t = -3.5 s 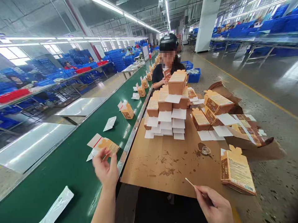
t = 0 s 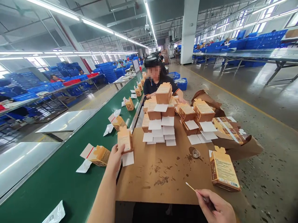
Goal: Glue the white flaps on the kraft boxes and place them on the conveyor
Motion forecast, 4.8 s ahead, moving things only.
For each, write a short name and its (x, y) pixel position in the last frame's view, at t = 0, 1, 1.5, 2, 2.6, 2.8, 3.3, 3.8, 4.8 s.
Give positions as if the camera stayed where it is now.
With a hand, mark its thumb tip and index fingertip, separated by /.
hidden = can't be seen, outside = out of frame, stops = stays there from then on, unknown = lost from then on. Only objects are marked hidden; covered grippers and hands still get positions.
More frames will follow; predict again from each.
cotton swab: (191, 187) (165, 179) (177, 191) (182, 195) (202, 152) (196, 152) (183, 170) (173, 182) (180, 196)
kraft box with white flaps: (125, 139) (144, 164) (150, 172) (97, 171) (133, 168) (146, 168) (148, 167) (152, 171) (105, 155)
left hand: (128, 141)/(126, 143) (149, 169)/(141, 164) (156, 179)/(144, 172) (114, 171)/(96, 169) (140, 173)/(135, 164) (153, 172)/(146, 164) (157, 175)/(146, 166) (160, 179)/(147, 169) (115, 158)/(102, 159)
right hand: (196, 193)/(194, 198) (170, 184)/(168, 192) (182, 198)/(180, 205) (188, 199)/(186, 207) (209, 153)/(209, 160) (199, 152)/(200, 158) (188, 172)/(186, 179) (178, 185)/(176, 194) (185, 199)/(185, 207)

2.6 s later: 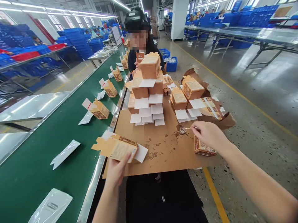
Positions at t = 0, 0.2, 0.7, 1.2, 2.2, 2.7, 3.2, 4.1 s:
cotton swab: (188, 128) (182, 129) (170, 145) (161, 156) (167, 165) (172, 164) (177, 162) (151, 158)
kraft box with white flaps: (120, 149) (135, 147) (136, 145) (141, 147) (85, 140) (107, 90) stops
kraft box with white flaps: (132, 103) (132, 103) (132, 103) (132, 103) (132, 103) (132, 103) (126, 103) (132, 142)
left hand: (129, 152)/(124, 145) (142, 149)/(136, 144) (146, 151)/(135, 145) (149, 155)/(136, 148) (101, 142)/(87, 144) (101, 127)/(94, 124) (125, 104)/(126, 109) (140, 150)/(132, 147)
right hand: (193, 129)/(193, 134) (184, 129)/(185, 134) (174, 146)/(172, 152) (166, 157)/(163, 164) (171, 166)/(171, 172) unknown

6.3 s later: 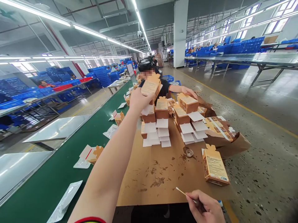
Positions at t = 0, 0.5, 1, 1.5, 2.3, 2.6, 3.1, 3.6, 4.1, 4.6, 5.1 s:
cotton swab: hidden (174, 189) (154, 190) (169, 193) (172, 198) (169, 198) (187, 197) (193, 153) (192, 152) (158, 196) (174, 192)
kraft box with white flaps: (151, 89) (124, 169) (133, 167) (140, 177) (86, 179) (89, 173) (115, 143) stops
kraft box with white flaps: (144, 129) (144, 129) (144, 129) (144, 129) (144, 129) (144, 129) (144, 129) (130, 137) (136, 170) (139, 169) (145, 181)
left hand: (152, 94)/(146, 93) (125, 175)/(126, 167) (138, 175)/(133, 170) (148, 186)/(133, 180) (99, 180)/(81, 184) (103, 174)/(80, 176) unknown

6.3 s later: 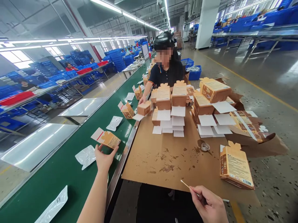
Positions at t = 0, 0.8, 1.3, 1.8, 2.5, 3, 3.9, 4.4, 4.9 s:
cotton swab: (185, 184) (175, 178) (170, 174) (175, 170) (186, 187) (192, 181) (205, 146) (165, 174) (174, 174)
kraft box with white flaps: (109, 139) (142, 96) stops
kraft box with white flaps: (144, 109) (144, 115) (150, 153) (155, 153) (111, 154) (118, 134) stops
kraft box with white flaps: hidden hidden hidden hidden (147, 118) (147, 118) (140, 143) (150, 150) hidden
left hand: (117, 146)/(100, 145) (143, 115)/(142, 116) (155, 158)/(149, 155) (161, 163)/(151, 155) (123, 159)/(107, 161) (116, 154)/(103, 155) (141, 148)/(140, 143) (155, 159)/(148, 152) unknown

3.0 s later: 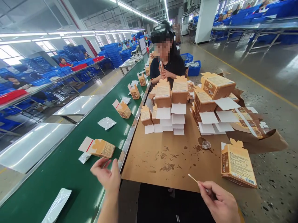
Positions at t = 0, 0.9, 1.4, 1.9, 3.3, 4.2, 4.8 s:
cotton swab: (193, 178) (205, 144) (165, 172) (174, 171) (187, 184) (159, 164) (177, 174)
kraft box with white flaps: (146, 115) (139, 141) (150, 149) hidden (133, 107) stops
kraft box with white flaps: hidden hidden hidden (147, 112) (147, 112) (145, 143) (150, 152)
left hand: (115, 153)/(101, 154) (141, 146)/(139, 140) (155, 157)/(148, 150) unknown
right hand: (197, 185)/(197, 192) (207, 143)/(211, 151) (170, 176)/(168, 184) (180, 176)/(178, 186) (194, 190)/(192, 199) (161, 167)/(161, 175) (184, 179)/(182, 189)

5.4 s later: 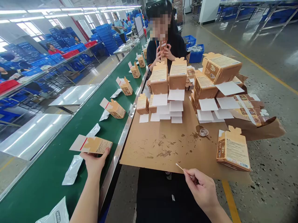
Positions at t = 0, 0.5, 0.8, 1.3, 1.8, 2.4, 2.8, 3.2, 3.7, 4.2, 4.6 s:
cotton swab: (180, 167) (184, 162) (185, 165) (165, 155) (165, 154) (174, 164) (185, 165) (186, 166) (191, 177) (217, 142) (209, 133)
kraft box with white flaps: (95, 146) (112, 106) stops
kraft box with white flaps: (142, 104) (142, 104) (144, 114) (148, 132) (148, 134) (153, 144) (100, 140) (103, 135) (106, 126) stops
kraft box with white flaps: hidden hidden hidden hidden (141, 102) (141, 102) (141, 102) (141, 102) (143, 103) (134, 144) (146, 138)
left hand: (109, 146)/(89, 149) (122, 124)/(117, 122) unknown
right hand: (185, 170)/(186, 181) (189, 167)/(188, 174) (192, 168)/(189, 175) (169, 157)/(167, 165) (169, 156)/(166, 164) (181, 168)/(176, 174) (189, 171)/(187, 176) (192, 172)/(190, 175) (200, 182)/(194, 184) (234, 152)/(227, 144) (209, 130)/(213, 135)

